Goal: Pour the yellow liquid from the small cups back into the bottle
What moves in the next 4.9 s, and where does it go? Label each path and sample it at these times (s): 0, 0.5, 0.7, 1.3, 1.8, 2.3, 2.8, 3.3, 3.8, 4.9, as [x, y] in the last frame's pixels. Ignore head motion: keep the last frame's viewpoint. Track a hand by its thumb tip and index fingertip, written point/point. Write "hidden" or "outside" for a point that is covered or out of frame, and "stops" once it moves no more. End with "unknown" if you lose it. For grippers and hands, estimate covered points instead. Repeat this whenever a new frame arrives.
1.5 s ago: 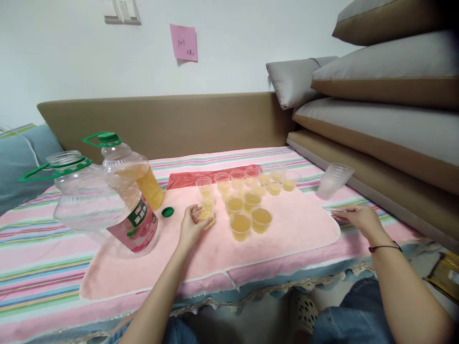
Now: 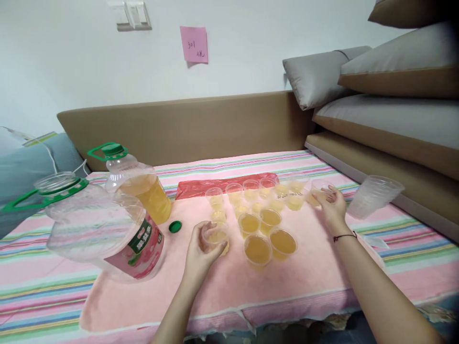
small clear plastic cup: [215, 238] [220, 224] [221, 199] [232, 196] [232, 198] [231, 199] [236, 195] [232, 194] [221, 212] [217, 217]
small clear plastic cup: [316, 195] [324, 195] [322, 199] [311, 202] [308, 202] [308, 202] [309, 201] [308, 199] [298, 196] [275, 193]
left hand: [224, 240]/[211, 225] [231, 221]/[215, 205] [232, 201]/[218, 187] [235, 201]/[231, 182] [232, 203]/[231, 183] [230, 202]/[234, 183] [231, 194]/[248, 185] [233, 198]/[235, 180] [232, 215]/[214, 199] [228, 220]/[211, 207]
right hand: [312, 193]/[326, 186] [320, 195]/[334, 181] [316, 202]/[327, 186] [307, 205]/[317, 188] [305, 205]/[315, 188] [304, 205]/[315, 188] [307, 203]/[317, 186] [307, 202]/[316, 186] [291, 198]/[301, 181] [278, 196]/[275, 181]

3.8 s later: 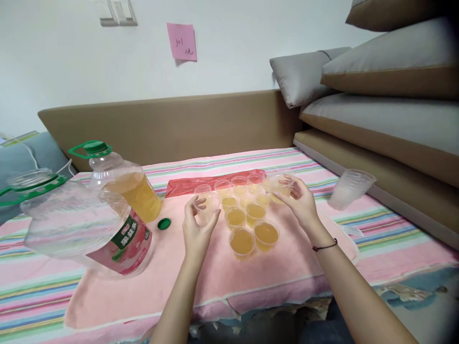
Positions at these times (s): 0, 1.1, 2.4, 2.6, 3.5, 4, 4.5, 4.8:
small clear plastic cup: [206, 207] [205, 213] [209, 216] [213, 217] [231, 226] [229, 228] [350, 184] [383, 208]
small clear plastic cup: [280, 190] [261, 189] [261, 187] [265, 188] [240, 216] [235, 223] [359, 181] [391, 206]
left hand: [217, 210]/[200, 196] [213, 215]/[197, 204] [217, 219]/[201, 204] [222, 222]/[206, 205] [241, 236]/[227, 210] [243, 237]/[229, 212] [220, 227]/[198, 195] [218, 221]/[199, 195]
right hand: [273, 193]/[283, 176] [264, 191]/[260, 177] [261, 190]/[260, 175] [258, 192]/[265, 178] [247, 226]/[249, 190] [238, 239]/[243, 194] [353, 188]/[392, 153] [378, 201]/[421, 183]

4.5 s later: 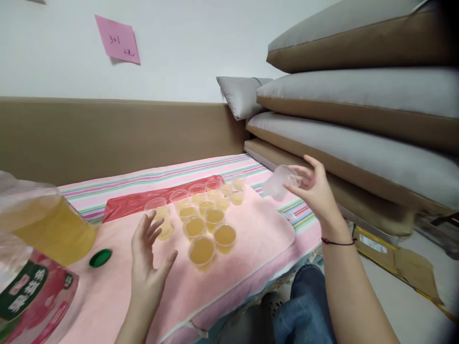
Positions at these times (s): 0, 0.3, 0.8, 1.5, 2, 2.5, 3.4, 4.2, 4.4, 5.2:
small clear plastic cup: [281, 183] [305, 199] [301, 197] [298, 200] stops
small clear plastic cup: [285, 181] [308, 196] [305, 194] hidden hidden hidden hidden hidden hidden hidden
small clear plastic cup: [237, 195] [237, 195] [237, 195] [237, 195] [238, 200] [233, 193] [223, 196] [218, 196] [216, 195] [211, 193]
small clear plastic cup: [166, 229] [166, 229] [166, 229] [166, 229] [166, 229] [161, 231] [162, 222] [160, 210] [159, 213] [165, 220]
left hand: [175, 246]/[146, 215] [173, 240]/[147, 214] [175, 239]/[151, 215] [168, 234]/[150, 222] [155, 235]/[132, 233] [168, 232]/[151, 226] [174, 220]/[159, 209] [170, 209]/[152, 201] [169, 212]/[151, 203] [176, 218]/[160, 207]
right hand: [282, 186]/[300, 158] [301, 194]/[320, 177] [296, 195]/[312, 179] [247, 199]/[252, 188] [234, 200]/[241, 193] [228, 195]/[236, 182] [222, 200]/[219, 185] [220, 198]/[215, 185] [220, 198]/[213, 185] [215, 194]/[202, 193]

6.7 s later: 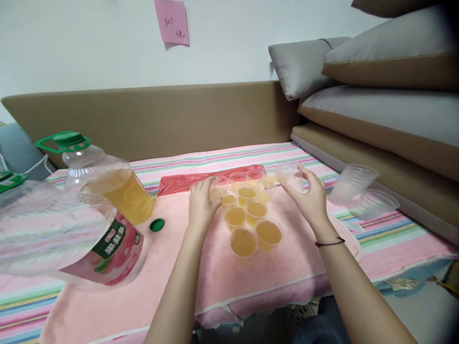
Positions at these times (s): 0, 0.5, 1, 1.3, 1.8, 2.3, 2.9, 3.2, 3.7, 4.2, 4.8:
small clear plastic cup: [290, 179] [288, 178] [287, 179] [287, 179] [287, 180] [286, 180] [311, 178] [395, 178] [388, 189] [395, 192] [415, 200]
small clear plastic cup: [217, 193] [218, 193] [218, 192] [218, 191] [218, 191] [216, 189] [206, 188] [203, 188] [201, 188] [199, 187] [245, 200]
left hand: [217, 198]/[217, 179] [217, 199]/[220, 179] [216, 199]/[222, 179] [216, 199]/[222, 179] [214, 197]/[224, 178] [218, 196]/[217, 176] [218, 188]/[201, 178] [220, 188]/[200, 174] [215, 188]/[196, 175] [214, 188]/[195, 175] [261, 208]/[240, 184]
right hand: [283, 182]/[294, 175] [282, 182]/[294, 169] [281, 183]/[291, 173] [281, 183]/[292, 173] [280, 184]/[291, 173] [279, 184]/[291, 172] [300, 183]/[310, 175] [371, 178]/[392, 174] [377, 189]/[404, 183] unknown

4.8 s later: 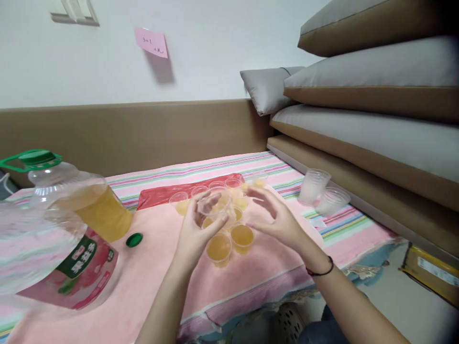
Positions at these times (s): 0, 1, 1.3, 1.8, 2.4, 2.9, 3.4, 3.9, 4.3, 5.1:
small clear plastic cup: [214, 207] [231, 190] [233, 190] [247, 183] [344, 177] [335, 194] [334, 196] stops
small clear plastic cup: [241, 200] [241, 200] [241, 200] [241, 200] [241, 200] [241, 200] [241, 200] [241, 200] [244, 199] [239, 186]
left hand: [228, 214]/[211, 194] [172, 208]/[161, 203] [171, 207]/[160, 203] [174, 207]/[164, 203] [182, 205]/[170, 201] [186, 204]/[172, 199] [185, 204]/[171, 200] [183, 208]/[171, 204] [174, 210]/[164, 207] [187, 208]/[172, 202]
right hand: [247, 218]/[250, 190] [237, 188]/[226, 187] [237, 189]/[228, 185] [247, 191]/[253, 181] [328, 181]/[344, 177] [334, 191]/[356, 183] [333, 190]/[355, 181] [250, 203]/[254, 189] [236, 204]/[243, 194] [234, 188]/[241, 176]

